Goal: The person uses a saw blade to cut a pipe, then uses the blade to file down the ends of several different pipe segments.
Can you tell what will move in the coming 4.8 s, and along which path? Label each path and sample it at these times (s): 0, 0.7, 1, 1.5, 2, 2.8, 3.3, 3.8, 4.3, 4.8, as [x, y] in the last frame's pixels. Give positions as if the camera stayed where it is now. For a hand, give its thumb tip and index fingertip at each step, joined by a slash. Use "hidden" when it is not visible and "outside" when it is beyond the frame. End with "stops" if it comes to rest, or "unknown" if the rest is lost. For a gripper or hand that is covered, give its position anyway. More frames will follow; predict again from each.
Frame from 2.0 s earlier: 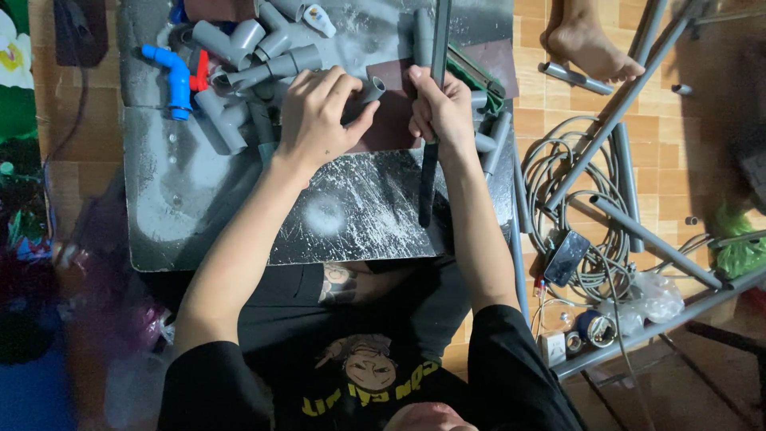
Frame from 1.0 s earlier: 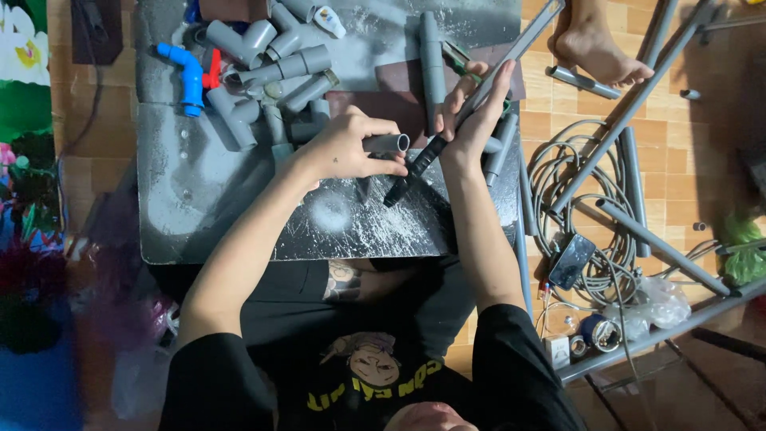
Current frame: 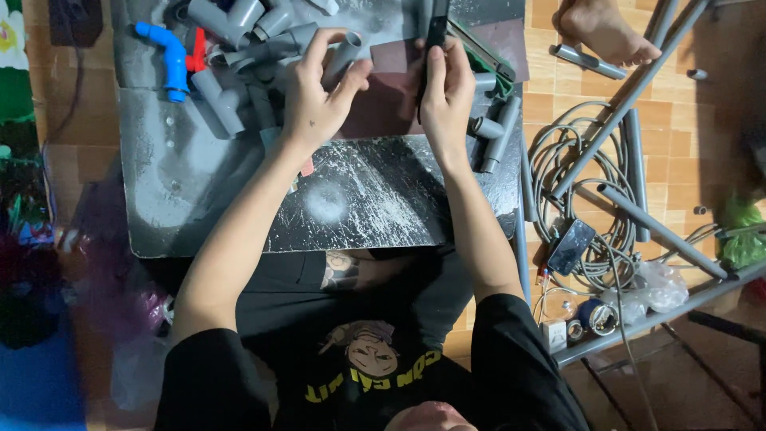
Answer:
short gray PVC pipe segment: [341, 59] [378, 95] [377, 96] [381, 98] [379, 94] [377, 97] [381, 83] [373, 83] [367, 102] [367, 100]
saw blade with black taped handle: [439, 18] [451, 17] [452, 17] [451, 19] [454, 17] [474, 10] [485, 4] [479, 4] [470, 14] [464, 18]
left hand: [372, 68]/[357, 47] [371, 112]/[382, 80] [369, 101]/[380, 81] [378, 101]/[381, 85] [377, 103]/[378, 88] [371, 113]/[375, 80] [378, 95]/[374, 50] [378, 87]/[361, 56] [372, 113]/[370, 93] [372, 111]/[366, 97]
right hand: [434, 49]/[419, 51] [431, 48]/[428, 46] [431, 48]/[429, 47] [430, 49]/[429, 44] [453, 43]/[428, 44] [457, 45]/[442, 48] [462, 46]/[447, 50] [459, 44]/[446, 47] [454, 47]/[440, 46] [453, 49]/[438, 55]

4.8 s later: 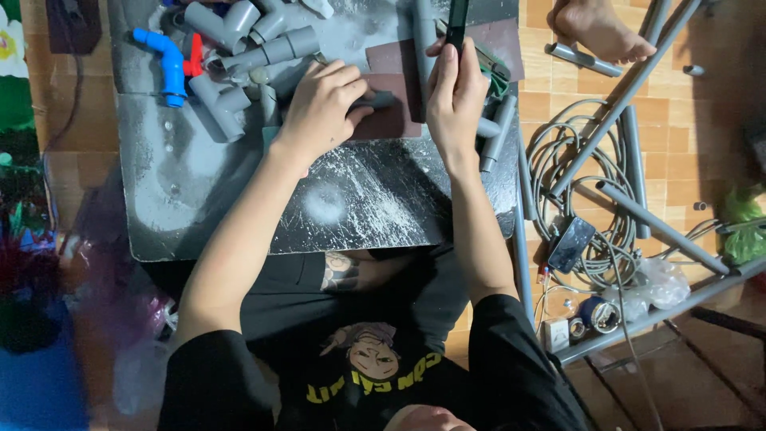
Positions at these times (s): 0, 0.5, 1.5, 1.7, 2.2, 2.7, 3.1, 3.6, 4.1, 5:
saw blade with black taped handle: [458, 14] [400, 105] [400, 120] [403, 126] [401, 123] [398, 114] [396, 115] [396, 110] [393, 106] [390, 105]
right hand: [447, 46]/[432, 53] [417, 168]/[425, 176] [411, 183]/[421, 186] [408, 191]/[415, 191] [414, 182]/[423, 186] [411, 178]/[420, 179] [410, 178]/[419, 172] [408, 171]/[418, 171] [405, 171]/[413, 172] [404, 171]/[415, 158]

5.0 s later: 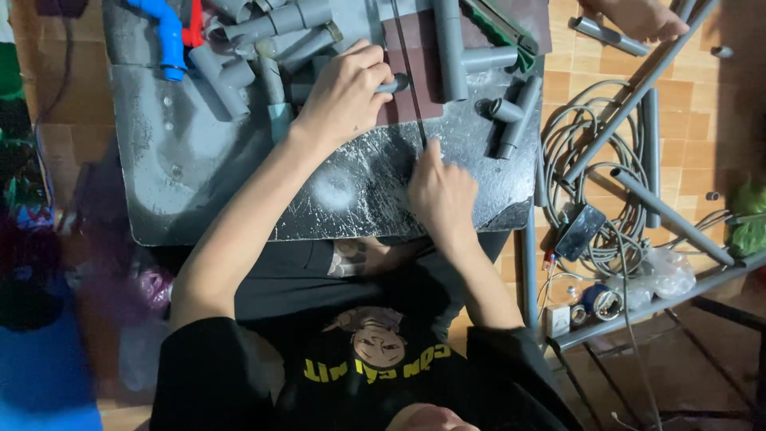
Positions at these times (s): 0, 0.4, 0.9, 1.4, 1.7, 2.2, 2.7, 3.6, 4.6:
short gray PVC pipe segment: [379, 86] [383, 86] [382, 86] [382, 85] [383, 87] [383, 89] [384, 87] [390, 99] [389, 82]
saw blade with black taped handle: [412, 86] [413, 75] [416, 98] [417, 95] [420, 109] [408, 77] [412, 65] [422, 84] [456, 12]
right hand: [422, 159]/[434, 146] [422, 149]/[432, 143] [423, 162]/[434, 154] [425, 160]/[435, 157] [427, 168]/[437, 167] [424, 149]/[434, 148] [423, 142]/[433, 144] [427, 148]/[436, 142] [446, 70]/[448, 58]

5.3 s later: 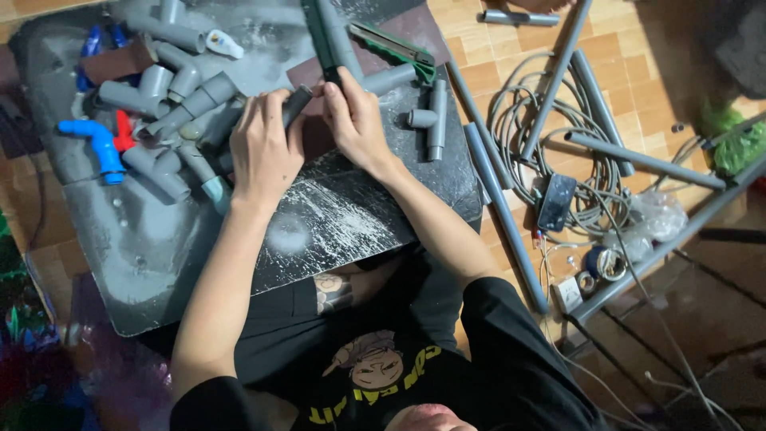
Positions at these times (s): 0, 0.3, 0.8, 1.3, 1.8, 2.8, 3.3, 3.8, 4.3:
short gray PVC pipe segment: [292, 108] [287, 102] [282, 100] [276, 95] [280, 99] [283, 102] [278, 97] [280, 98] [286, 102]
saw blade with black taped handle: [318, 34] [349, 21] [350, 16] [355, 9] [346, 0] [351, 3] [371, 5] [364, 2] [338, 9]
left hand: [300, 115]/[287, 96] [294, 109]/[284, 86] [286, 111]/[284, 87] [284, 105]/[272, 80] [286, 109]/[278, 81] [290, 113]/[285, 83] [283, 105]/[276, 79] [286, 108]/[279, 78] [287, 111]/[290, 88]
right hand: [328, 84]/[321, 91] [313, 92]/[336, 83] [310, 99]/[339, 83] [318, 84]/[342, 76] [306, 99]/[340, 86] [318, 92]/[347, 79] [327, 79]/[357, 75] [325, 75]/[353, 75] [315, 96]/[343, 82]

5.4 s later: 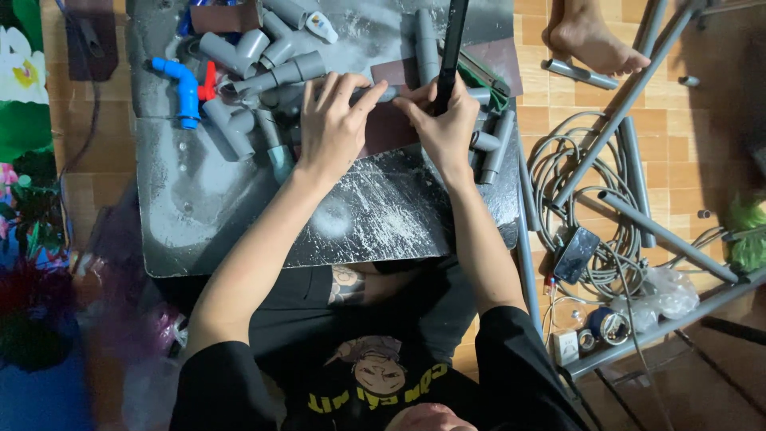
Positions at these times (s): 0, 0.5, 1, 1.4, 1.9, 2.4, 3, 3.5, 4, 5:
saw blade with black taped handle: [456, 26] [454, 30] [464, 25] [473, 28] [471, 32] [464, 36] [454, 40] [445, 43] [450, 35] [425, 20]
left hand: [364, 104]/[382, 83] [368, 102]/[374, 76] [367, 103]/[372, 74] [369, 103]/[373, 74] [372, 103]/[377, 76] [376, 104]/[381, 77] [376, 103]/[382, 76] [381, 105]/[387, 80] [373, 99]/[379, 77] [377, 100]/[380, 78]
right hand: [399, 96]/[433, 100] [405, 89]/[428, 97] [408, 85]/[435, 93] [405, 91]/[438, 92] [403, 91]/[435, 89] [402, 92]/[435, 95] [402, 94]/[430, 97] [406, 96]/[423, 93] [411, 99]/[427, 64] [406, 105]/[430, 104]

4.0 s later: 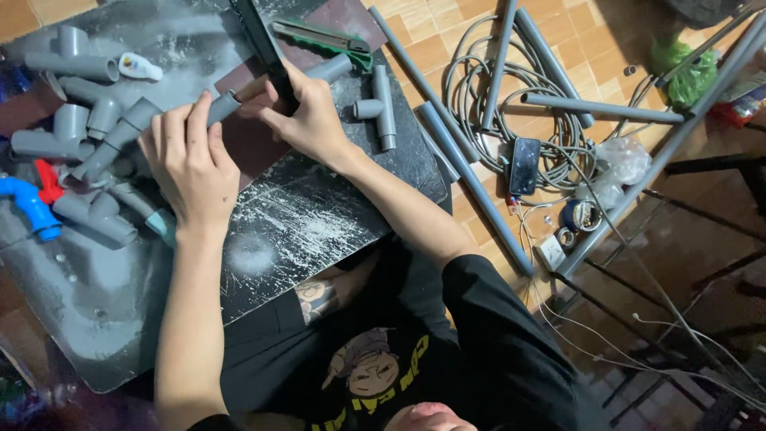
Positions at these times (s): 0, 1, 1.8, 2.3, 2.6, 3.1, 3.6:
saw blade with black taped handle: [255, 26] [217, 24] [268, 25] [261, 25] [262, 22] [274, 20] [250, 29]
right hand: [256, 108]/[248, 67] [255, 116]/[274, 106] [255, 108]/[282, 100] [245, 111]/[257, 99] [248, 106]/[254, 99] [252, 98]/[276, 99] [253, 112]/[253, 99]

